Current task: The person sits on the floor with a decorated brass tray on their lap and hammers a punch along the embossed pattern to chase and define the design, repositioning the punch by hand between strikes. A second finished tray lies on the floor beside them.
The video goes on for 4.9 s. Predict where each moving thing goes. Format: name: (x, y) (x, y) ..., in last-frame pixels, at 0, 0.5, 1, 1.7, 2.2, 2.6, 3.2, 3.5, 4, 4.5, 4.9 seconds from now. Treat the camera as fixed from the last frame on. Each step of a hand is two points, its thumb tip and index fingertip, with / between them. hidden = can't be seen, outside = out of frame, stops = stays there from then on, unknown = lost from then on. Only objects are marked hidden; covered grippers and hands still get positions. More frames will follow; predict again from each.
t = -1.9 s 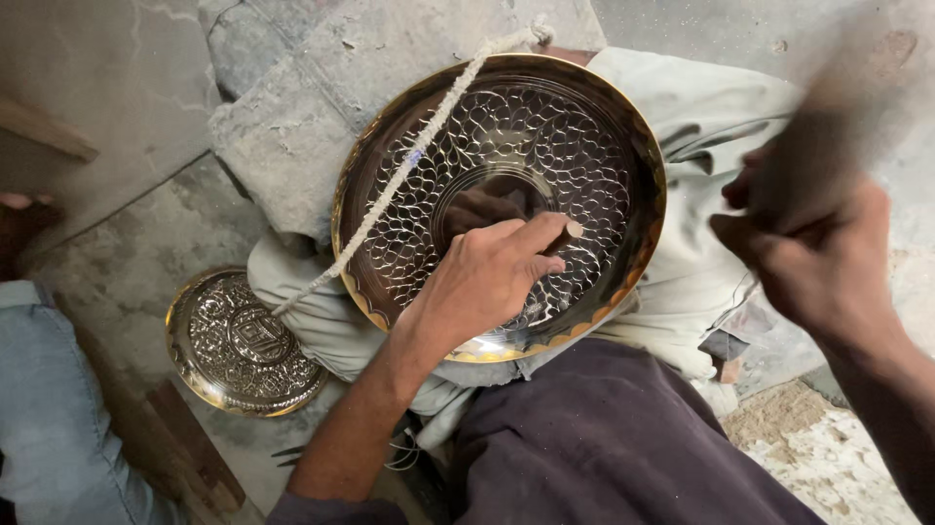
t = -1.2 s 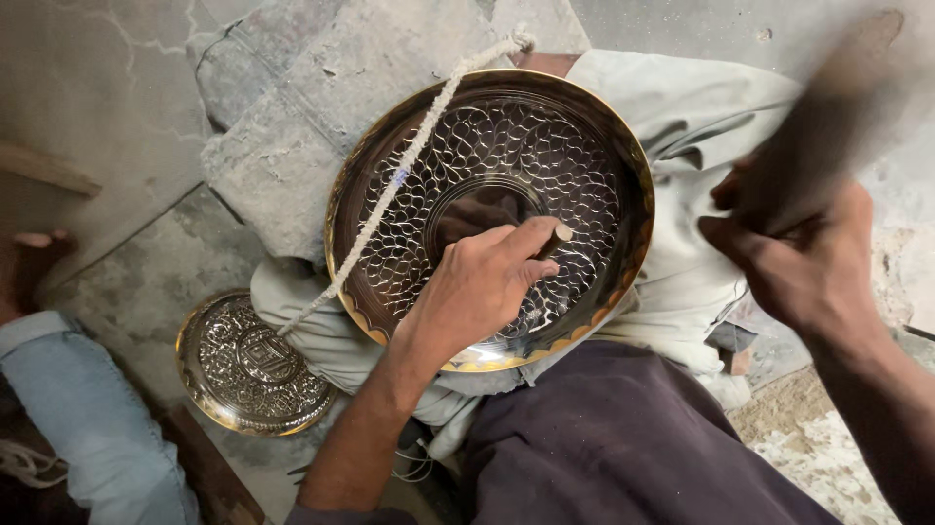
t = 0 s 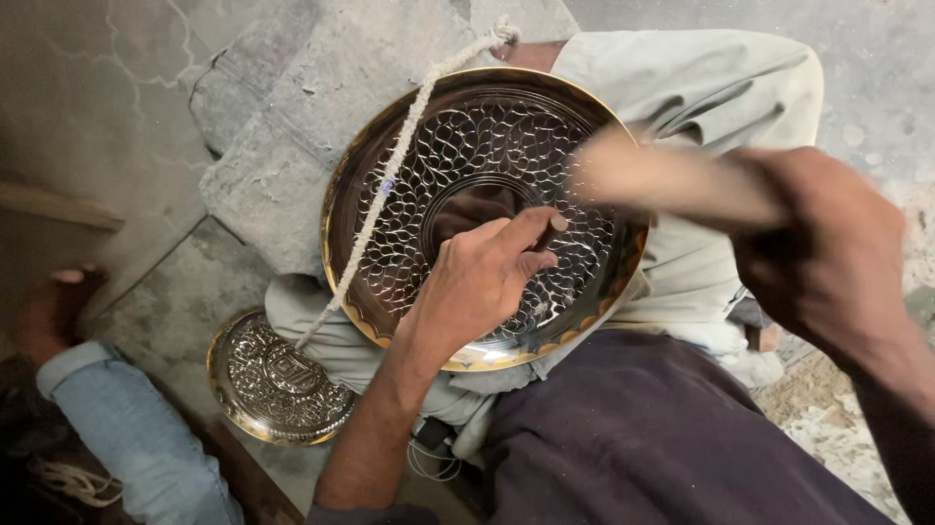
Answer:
wooden mallet stick: (716, 190) (788, 189) (750, 217) (712, 227) (717, 229) (720, 248) (763, 187) (759, 180) (761, 178) (753, 187) (751, 170)
small metal punch: (554, 227) (557, 231) (558, 233) (557, 237) (557, 243) (564, 243) (251, 307) (271, 342) (288, 76) (236, 83) (190, 90)
left hand: (551, 255)/(551, 221) (547, 260)/(554, 221) (543, 260)/(560, 219) (544, 264)/(553, 230) (546, 267)/(553, 235) (546, 268)/(554, 237) (252, 294)/(245, 280) (284, 338)/(288, 316) (300, 86)/(259, 32) (136, 75)/(161, 43) (205, 104)/(229, 110)
right hand: (747, 223)/(742, 173) (750, 263)/(738, 210) (752, 265)/(748, 195) (735, 268)/(742, 208) (724, 276)/(733, 202) (726, 286)/(725, 227) (716, 212)/(739, 187) (712, 210)/(741, 177) (713, 215)/(739, 186) (709, 213)/(738, 181) (709, 208)/(739, 178)

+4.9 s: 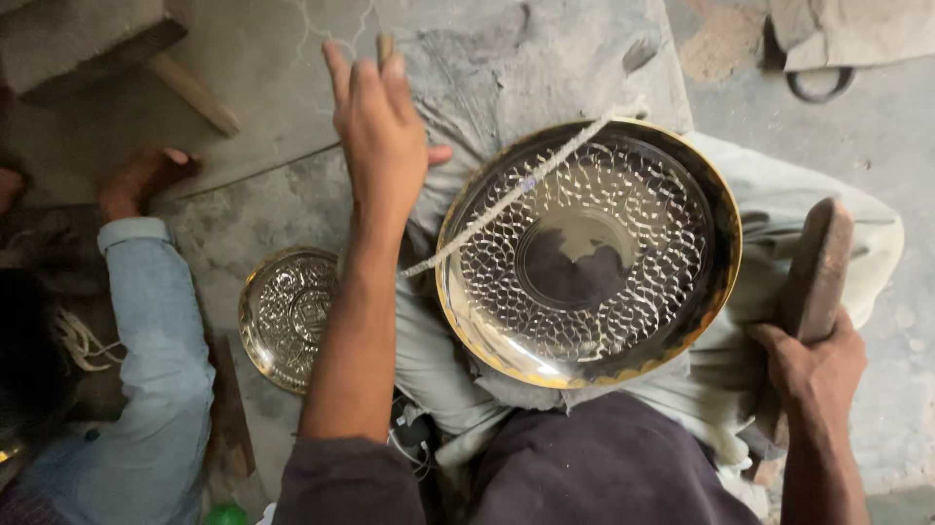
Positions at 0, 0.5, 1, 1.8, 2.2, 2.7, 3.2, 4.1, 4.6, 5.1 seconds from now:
wooden mallet stick: (806, 306) (804, 310) (806, 310) (734, 297) (749, 238) (721, 289) (723, 289) (716, 272) (713, 263) (720, 249)
small metal punch: (386, 51) (411, 133) (413, 322) (570, 302) (575, 300) (579, 310) (580, 307) stops
left hand: (396, 66)/(401, 78) (410, 141)/(408, 101) (438, 341)/(434, 328) (588, 321)/(576, 294) (588, 318)/(578, 293) (589, 319)/(581, 298) (591, 322)/(581, 299) (589, 322)/(581, 292) stops
right hand: (756, 325)/(792, 310) (755, 323)/(790, 301) (756, 331)/(791, 310) (809, 313)/(765, 255) (785, 275)/(755, 215) (804, 295)/(754, 240) (806, 303)/(760, 247) (798, 285)/(748, 227) (788, 286)/(738, 238) (778, 289)/(743, 242)

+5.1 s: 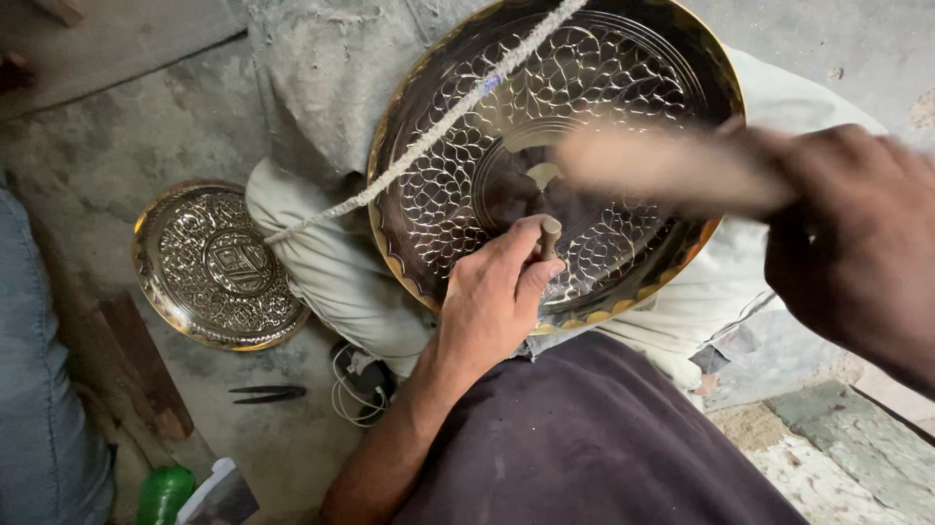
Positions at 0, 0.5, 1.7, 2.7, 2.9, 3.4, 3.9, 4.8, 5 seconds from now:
wooden mallet stick: (709, 172) (798, 157) (721, 202) (767, 182) (702, 216) (699, 183) (718, 218) (734, 208) (718, 225)
right hand: (766, 218)/(738, 163) (774, 225)/(746, 199) (785, 243)/(753, 188) (735, 262)/(767, 181) (741, 250)/(727, 184) (743, 246)/(714, 183) (746, 235)/(716, 155) (752, 222)/(729, 163) (764, 236)/(735, 173)

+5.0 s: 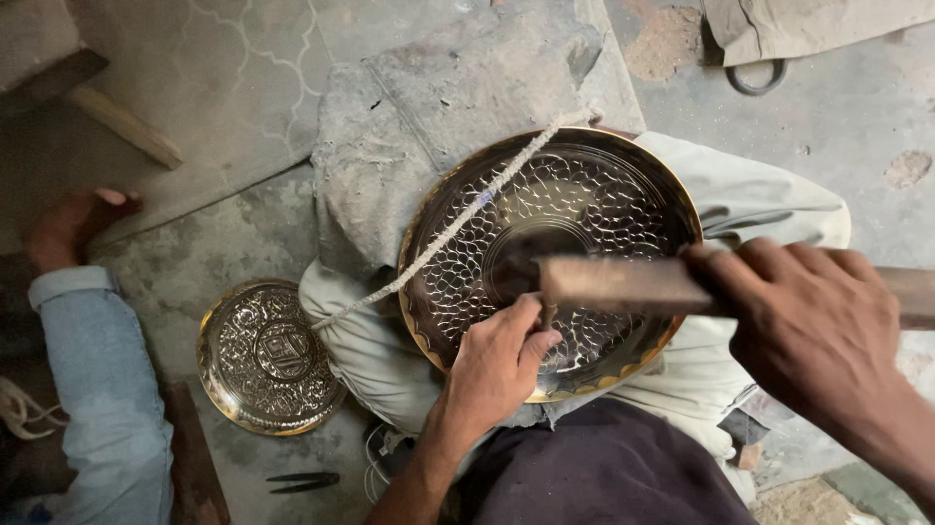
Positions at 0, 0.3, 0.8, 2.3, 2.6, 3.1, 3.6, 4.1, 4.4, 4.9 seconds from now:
wooden mallet stick: (709, 289) (727, 268) (754, 219) (708, 297) (704, 281) (757, 289) (775, 330) (798, 277) (713, 243) (714, 268)
small metal punch: (548, 315) (547, 311) (548, 310) (543, 316) (547, 312) (479, 323) (479, 306) (558, 297) stops
left hand: (559, 332)/(550, 299) (555, 332)/(545, 299) (555, 330)/(547, 297) (553, 327)/(549, 298) (555, 331)/(545, 305) (506, 324)/(502, 307) (512, 337)/(493, 297) (573, 326)/(564, 292) (571, 325)/(557, 301) (572, 324)/(558, 301)
right hand: (753, 296)/(714, 244) (732, 307)/(734, 238) (727, 299)/(737, 224) (742, 301)/(716, 253) (732, 306)/(726, 247) (772, 334)/(786, 277) (728, 332)/(746, 323) (749, 342)/(794, 288) (734, 309)/(739, 250) (764, 308)/(751, 241)

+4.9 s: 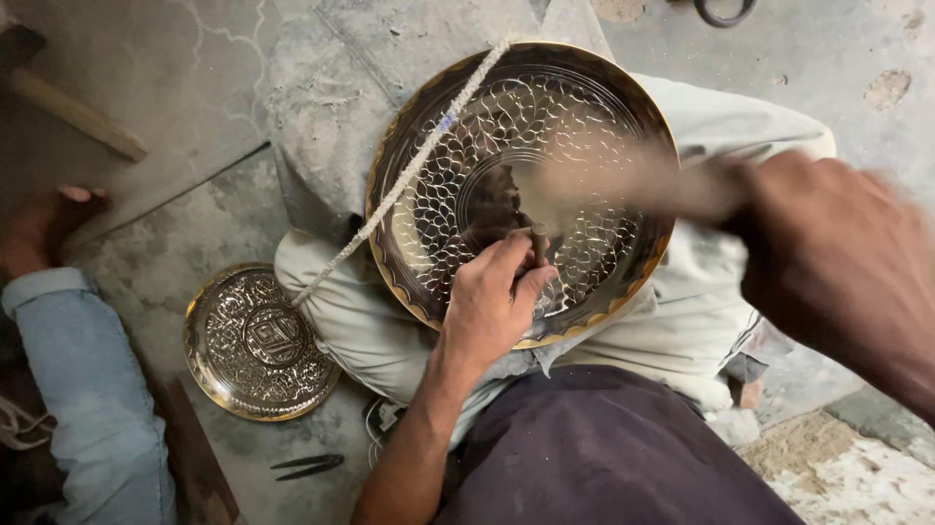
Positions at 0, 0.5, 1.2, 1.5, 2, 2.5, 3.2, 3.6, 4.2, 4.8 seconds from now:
wooden mallet stick: (694, 190) (691, 214) (689, 199) (688, 207) (685, 227) (714, 181) (777, 119) (705, 157) (714, 155) (704, 154)
right hand: (747, 225)/(728, 155) (753, 240)/(733, 177) (745, 224)/(719, 185) (732, 218)/(731, 176) (745, 241)/(732, 193) (781, 208)/(765, 150) (721, 211)/(717, 167) (709, 215)/(705, 157) (723, 194)/(704, 121) (740, 213)/(706, 176)

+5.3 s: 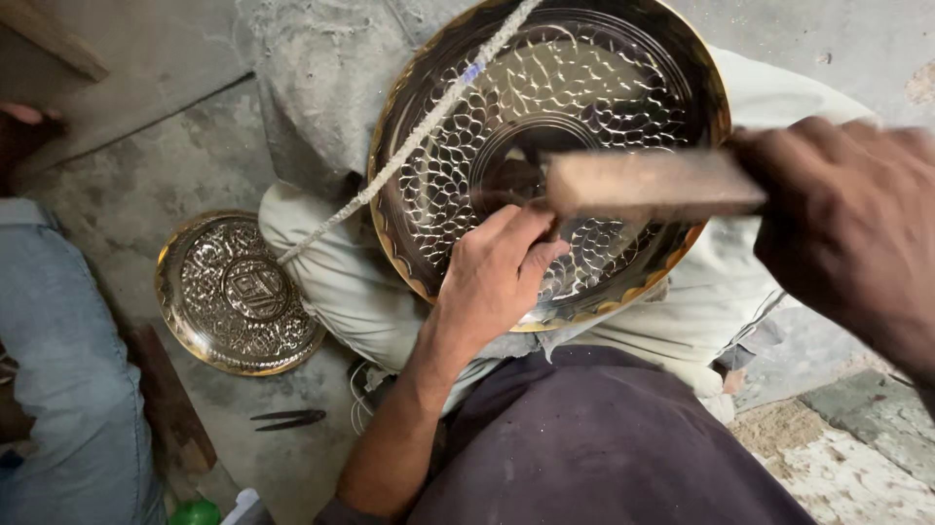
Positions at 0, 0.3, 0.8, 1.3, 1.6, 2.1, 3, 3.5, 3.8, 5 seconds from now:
wooden mallet stick: (701, 184) (784, 135) (731, 179) (788, 151) (773, 157) (823, 137) (696, 204) (684, 179) (684, 184) (684, 200)
small metal punch: (555, 226) (561, 215) (564, 219) (569, 217) (569, 216) (549, 219) (544, 229) stops
left hand: (564, 243)/(564, 195) (564, 246)/(564, 199) (561, 247)/(566, 195) (564, 245)/(570, 195) (564, 248)/(568, 206) (556, 252)/(548, 206) (548, 253)/(544, 213) (544, 254)/(537, 209) (545, 256)/(538, 210) (541, 261)/(540, 217)
right hand: (764, 207)/(759, 141) (801, 210)/(774, 148) (761, 213)/(771, 157) (791, 228)/(760, 184) (781, 221)/(752, 175) (767, 216)/(768, 189) (792, 230)/(759, 183) (758, 191)/(726, 168) (740, 211)/(722, 160) (737, 244)/(722, 198)

